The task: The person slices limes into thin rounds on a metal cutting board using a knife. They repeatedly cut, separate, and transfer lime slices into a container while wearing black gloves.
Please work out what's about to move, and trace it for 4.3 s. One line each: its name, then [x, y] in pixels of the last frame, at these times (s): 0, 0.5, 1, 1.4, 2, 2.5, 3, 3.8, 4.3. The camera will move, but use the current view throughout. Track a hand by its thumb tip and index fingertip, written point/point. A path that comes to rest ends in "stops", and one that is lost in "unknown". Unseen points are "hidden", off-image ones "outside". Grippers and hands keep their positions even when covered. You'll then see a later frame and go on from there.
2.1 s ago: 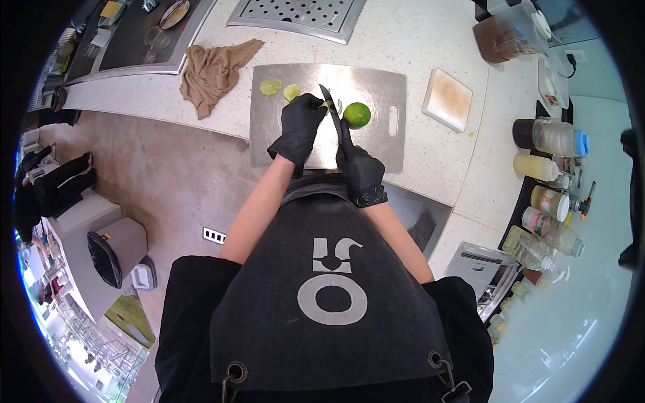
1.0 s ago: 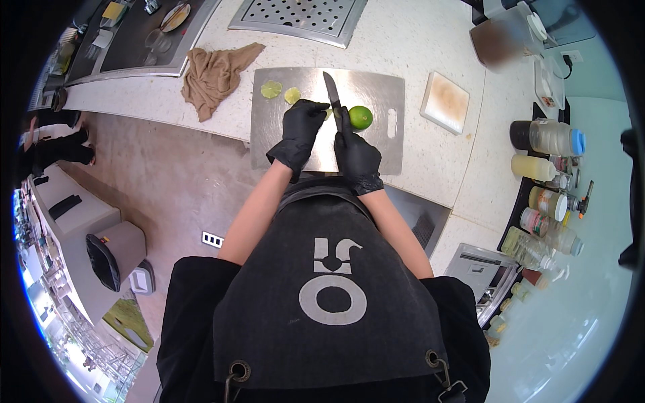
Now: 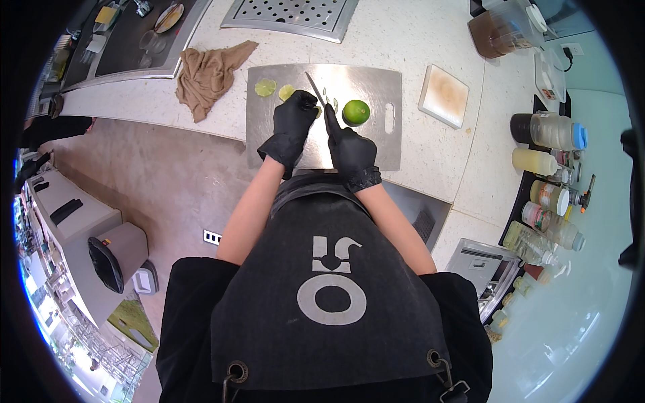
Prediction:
kitchen knife with black handle: [326, 108] [344, 119] [352, 133] [355, 117] [337, 161] [343, 171] [357, 137] stops
green lime: [356, 113] [356, 113] [354, 113] [384, 92] [427, 7] stops
small lime peel disc: [317, 112] [299, 106] stops
bunch of lime peel trimmings: [334, 103] [334, 103] [331, 108] [329, 105] [315, 144] [306, 171] [305, 183] [455, 263] [497, 286]
left hand: [317, 108]/[313, 101] [315, 148]/[315, 141] [309, 122]/[307, 100] [288, 183]/[296, 187] [321, 186]/[334, 170] [315, 184]/[320, 168] [312, 169]/[337, 166] [512, 269]/[517, 227] [521, 276]/[528, 254]
right hand: [334, 137]/[328, 106] [354, 147]/[351, 122] [364, 157]/[362, 136] [367, 136]/[364, 119] [366, 175]/[349, 161] [370, 180]/[352, 167] [378, 166]/[380, 148] [479, 254]/[486, 236] [495, 272]/[499, 265]

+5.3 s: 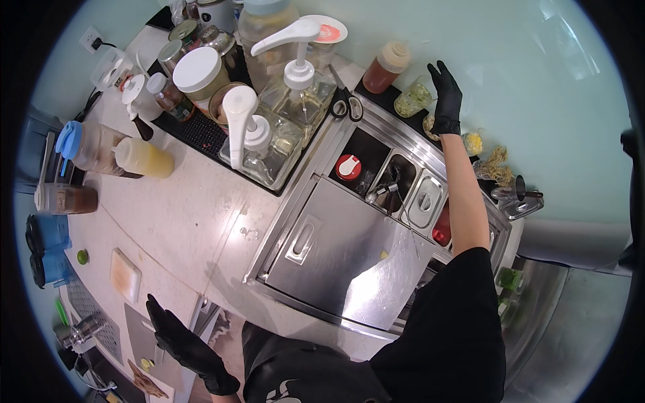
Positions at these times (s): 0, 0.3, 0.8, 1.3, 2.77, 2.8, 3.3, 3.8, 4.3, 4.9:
green lime: [83, 257] [83, 257] [83, 257] [83, 257] [152, 355] stops
left hand: [159, 335]/[148, 304] [200, 323]/[188, 304] [196, 355]/[179, 339] [161, 354]/[152, 351] [165, 347]/[150, 347] stops
right hand: [440, 73]/[433, 63] [475, 101]/[476, 86] [203, 322]/[190, 310] [173, 329]/[168, 328] [169, 339]/[173, 332] [171, 340]/[176, 333] [168, 341]/[172, 337] [170, 344]/[171, 338] [164, 345]/[163, 341] [174, 343]/[176, 336]

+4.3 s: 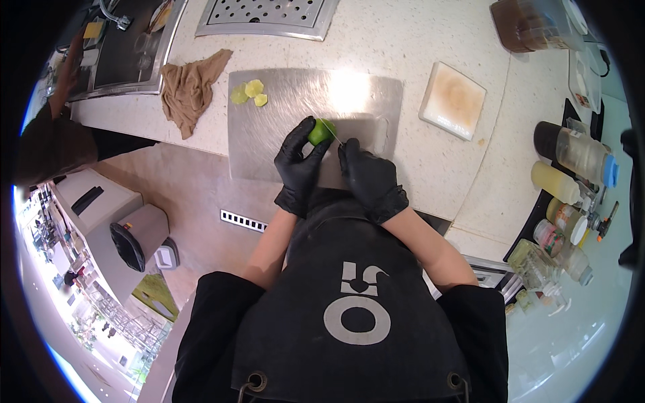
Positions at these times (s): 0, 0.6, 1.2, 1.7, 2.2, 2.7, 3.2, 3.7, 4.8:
kitchen knife with black handle: [335, 137] [343, 148] [340, 135] [345, 149] [345, 152] [335, 135] [336, 140] [338, 149] [339, 153]
right hand: [343, 156]/[350, 154] [351, 170]/[361, 169] [353, 161]/[365, 164] [356, 172]/[368, 176] [358, 178]/[364, 177] [344, 160]/[351, 159] [349, 165]/[362, 171] [350, 174]/[361, 175] [345, 174]/[354, 173]

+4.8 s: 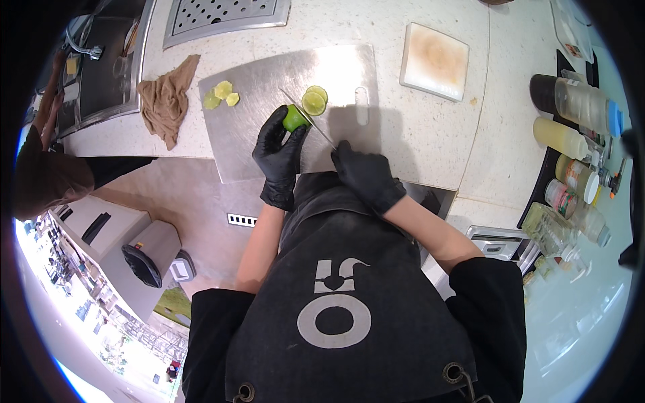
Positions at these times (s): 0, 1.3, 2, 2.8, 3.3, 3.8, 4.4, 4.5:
kitchen knife with black handle: [322, 134] [322, 136] [302, 120] [317, 132] [319, 131] [312, 125] [320, 135] [317, 132]
left hand: [303, 130]/[283, 111] [298, 126]/[280, 111] [298, 125]/[279, 111] [296, 122]/[277, 109] [294, 120]/[274, 107] [301, 123]/[282, 108] stops
right hand: [333, 156]/[343, 153] [340, 159]/[353, 163] [318, 145]/[327, 142] [338, 157]/[342, 152] [340, 155]/[345, 151] [328, 150]/[343, 151] [334, 155]/[348, 158] [332, 155]/[344, 155]

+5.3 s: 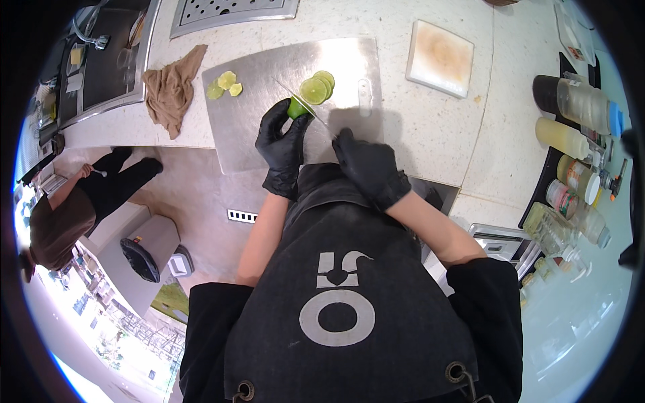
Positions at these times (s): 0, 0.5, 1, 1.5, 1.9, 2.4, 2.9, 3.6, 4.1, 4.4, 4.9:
kitchen knife with black handle: [321, 122] [313, 113] [313, 110] [320, 123] [318, 119] [305, 109] [313, 118] [322, 129] [322, 127] [311, 113] [320, 119]
left hand: [305, 118]/[287, 105] [303, 116]/[285, 103] [304, 122]/[289, 104] [301, 116]/[283, 99] [302, 116]/[285, 102] [301, 116]/[283, 103] [301, 118]/[283, 103] [296, 115]/[280, 101] [293, 112]/[275, 99] [300, 116]/[284, 101] [302, 116]/[284, 100]
right hand: [333, 143]/[343, 139] [327, 135]/[338, 135] [325, 131]/[337, 132] [337, 148]/[352, 149] [328, 140]/[340, 137] [320, 134]/[331, 133] [327, 142]/[339, 141] [335, 148]/[345, 148] [341, 149]/[348, 150] [321, 132]/[332, 132] [334, 140]/[345, 140]

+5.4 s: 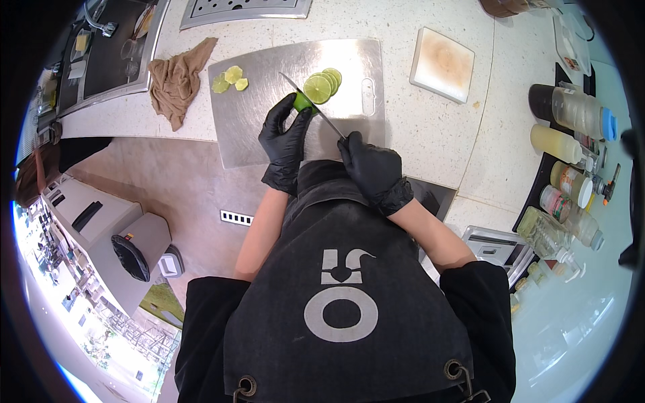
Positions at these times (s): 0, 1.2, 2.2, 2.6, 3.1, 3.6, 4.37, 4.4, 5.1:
kitchen knife with black handle: [324, 118] [319, 116] [317, 116] [317, 116] [322, 120] [337, 128] [325, 126] [325, 126] [308, 104]
right hand: [340, 143]/[355, 147] [331, 141]/[341, 140] [329, 141]/[341, 141] [326, 140]/[338, 141] [334, 144]/[345, 145] [348, 151]/[362, 152] [342, 150]/[358, 153] [342, 151]/[357, 154] [324, 130]/[336, 131]

